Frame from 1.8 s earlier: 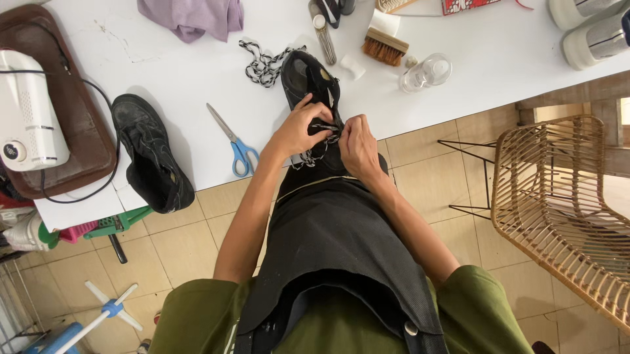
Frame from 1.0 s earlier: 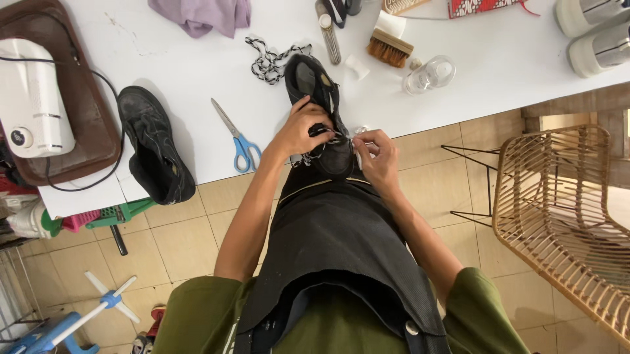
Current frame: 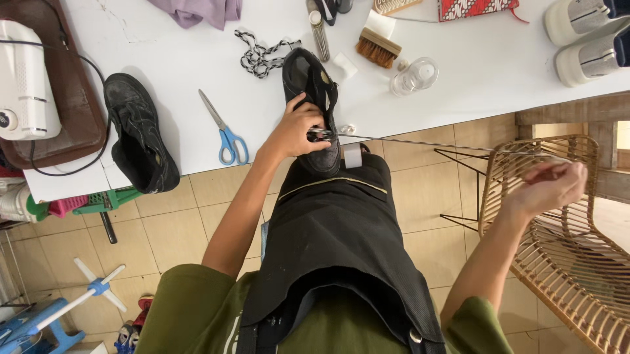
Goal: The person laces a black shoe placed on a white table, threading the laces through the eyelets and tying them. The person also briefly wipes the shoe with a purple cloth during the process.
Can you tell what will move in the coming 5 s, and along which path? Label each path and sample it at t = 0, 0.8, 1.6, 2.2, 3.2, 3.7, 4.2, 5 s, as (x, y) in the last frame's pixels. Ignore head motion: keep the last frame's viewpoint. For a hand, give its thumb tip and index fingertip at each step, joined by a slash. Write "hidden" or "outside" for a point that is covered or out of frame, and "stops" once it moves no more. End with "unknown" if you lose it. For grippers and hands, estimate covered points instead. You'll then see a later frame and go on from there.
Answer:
black shoe: (313, 103) (309, 107) (303, 112) (304, 110) (308, 112) (310, 111) (308, 112) (306, 115)
black-and-white patterned shoelace: (423, 144) (353, 134) (337, 132) (334, 133) (338, 135) (335, 136) (335, 137) (326, 139)
left hand: (331, 146)/(320, 134) (334, 122)/(309, 130) (323, 132)/(313, 134) (324, 139)/(318, 136) (328, 136)/(329, 133) (328, 137)/(325, 132) (327, 126)/(311, 133) (320, 146)/(310, 146)
right hand: (580, 163)/(562, 170) (363, 137)/(371, 140) (344, 132)/(352, 138) (336, 133)/(335, 127) (347, 140)/(345, 135) (337, 138)/(337, 133) (343, 141)/(345, 136) (322, 145)/(331, 132)

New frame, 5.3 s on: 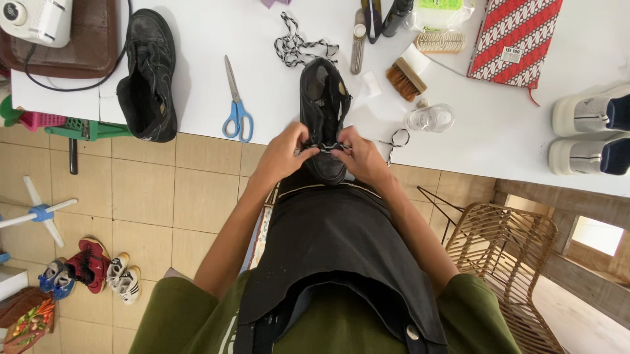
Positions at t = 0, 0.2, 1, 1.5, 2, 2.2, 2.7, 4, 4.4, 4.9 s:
black-and-white patterned shoelace: (329, 148) (327, 150) (330, 152) (345, 264) (307, 280) (337, 297) (324, 285) (392, 213) (349, 149) (359, 135)
left hand: (318, 153)/(305, 141) (318, 148)/(309, 150) (279, 173)/(269, 182) (147, 132)/(65, 236) unknown
right hand: (331, 153)/(339, 139) (333, 149)/(346, 147) (373, 177)/(373, 178) (475, 212)/(454, 228) unknown

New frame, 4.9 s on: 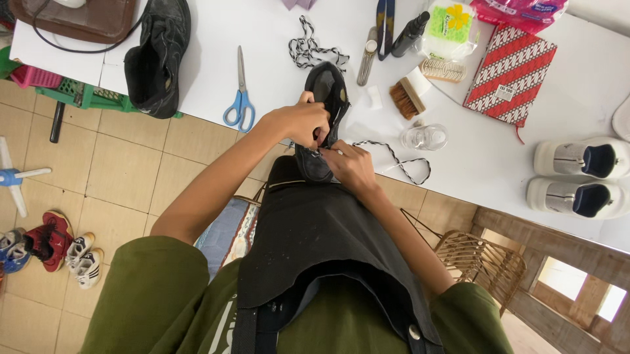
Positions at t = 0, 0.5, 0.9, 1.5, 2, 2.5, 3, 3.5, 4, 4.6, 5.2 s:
black-and-white patterned shoelace: (354, 146) (338, 148) (330, 150) (320, 151) (322, 149) (322, 150) (326, 140) (325, 193) (305, 168) (325, 129) (321, 84)
left hand: (315, 148)/(314, 146) (321, 144)/(318, 143) (314, 150)/(310, 142) (311, 147)/(308, 136) (310, 148)/(301, 148) (309, 155)/(295, 152) (301, 143)/(291, 147) (170, 97)/(158, 157) unknown
right hand: (324, 152)/(324, 156) (329, 153)/(332, 153) (324, 165)/(327, 146) (320, 164)/(332, 144) (327, 152)/(337, 150) (327, 157)/(337, 152) (344, 149)/(344, 144) (423, 224)/(404, 204) unknown

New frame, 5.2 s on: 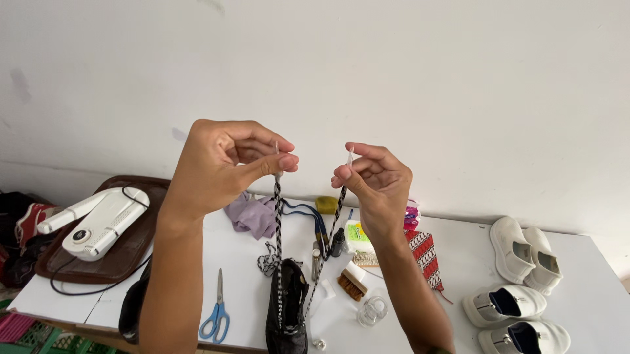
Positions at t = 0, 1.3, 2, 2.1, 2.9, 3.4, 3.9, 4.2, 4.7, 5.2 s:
black-and-white patterned shoelace: (279, 246) (279, 240) (313, 256) (308, 280) (308, 326) stops
left hand: (298, 163)/(292, 152) (298, 167)/(290, 154) (255, 207)/(254, 199) (246, 265)/(249, 256) (289, 351)/(289, 347) (290, 348)/(291, 347) (293, 297)/(279, 296) (294, 277)/(286, 287) stops
right hand: (341, 168)/(349, 150) (352, 170)/(354, 166) (371, 174)/(363, 177) (382, 198)/(385, 182) (289, 351)/(287, 344) stops

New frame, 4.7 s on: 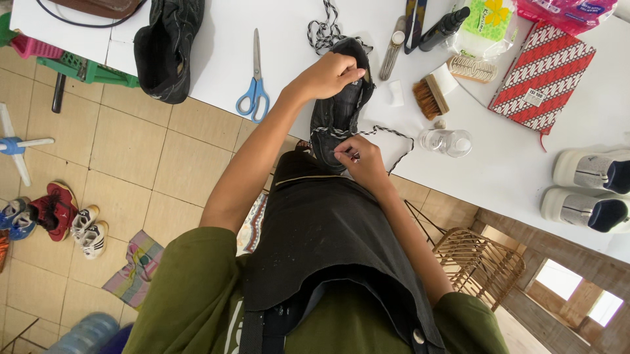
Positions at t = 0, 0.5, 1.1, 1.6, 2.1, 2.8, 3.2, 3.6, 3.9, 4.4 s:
black-and-white patterned shoelace: (358, 134) (359, 133) (360, 131) (360, 130) (358, 131) (342, 128) (346, 129) (328, 129) stops
left hand: (364, 71)/(343, 81) (367, 77)/(345, 86) (364, 78)/(344, 87) (352, 70)/(345, 80) (326, 97)/(318, 92) (330, 125)/(321, 116) (336, 122)/(324, 114) (319, 121)/(318, 117) stops
right hand: (338, 155)/(337, 152) (338, 153)/(337, 152) (339, 152)/(339, 150) (342, 149)/(342, 148) (348, 130)/(346, 128) (331, 120)/(331, 118) (352, 120)/(350, 118) (329, 123)/(333, 124) stops

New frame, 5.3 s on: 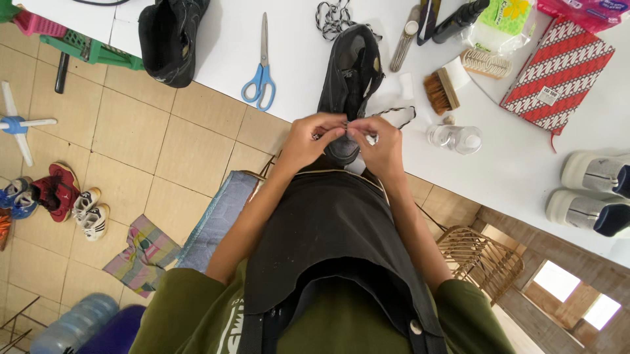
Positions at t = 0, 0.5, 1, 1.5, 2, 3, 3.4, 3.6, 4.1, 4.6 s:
black-and-white patterned shoelace: (374, 118) (370, 121) (364, 119) (370, 116) (352, 123) (395, 115) (394, 115) (395, 114) (345, 124) (376, 116)
left hand: (344, 129)/(348, 117) (339, 133)/(343, 136) (339, 135)/(340, 139) (340, 131)/(342, 136) (349, 116)/(341, 107) (332, 116)/(328, 112) (337, 117)/(330, 111) (337, 118)/(330, 110) (342, 117)/(332, 109) (342, 125)/(343, 126)
right hand: (347, 130)/(348, 127) (346, 133)/(342, 134) (340, 137)/(338, 134) (346, 134)/(346, 133) (356, 115)/(359, 117) (336, 111)/(341, 115) (337, 110)/(341, 115) (339, 111)/(341, 116) (345, 110)/(344, 114) (344, 129)/(339, 124)

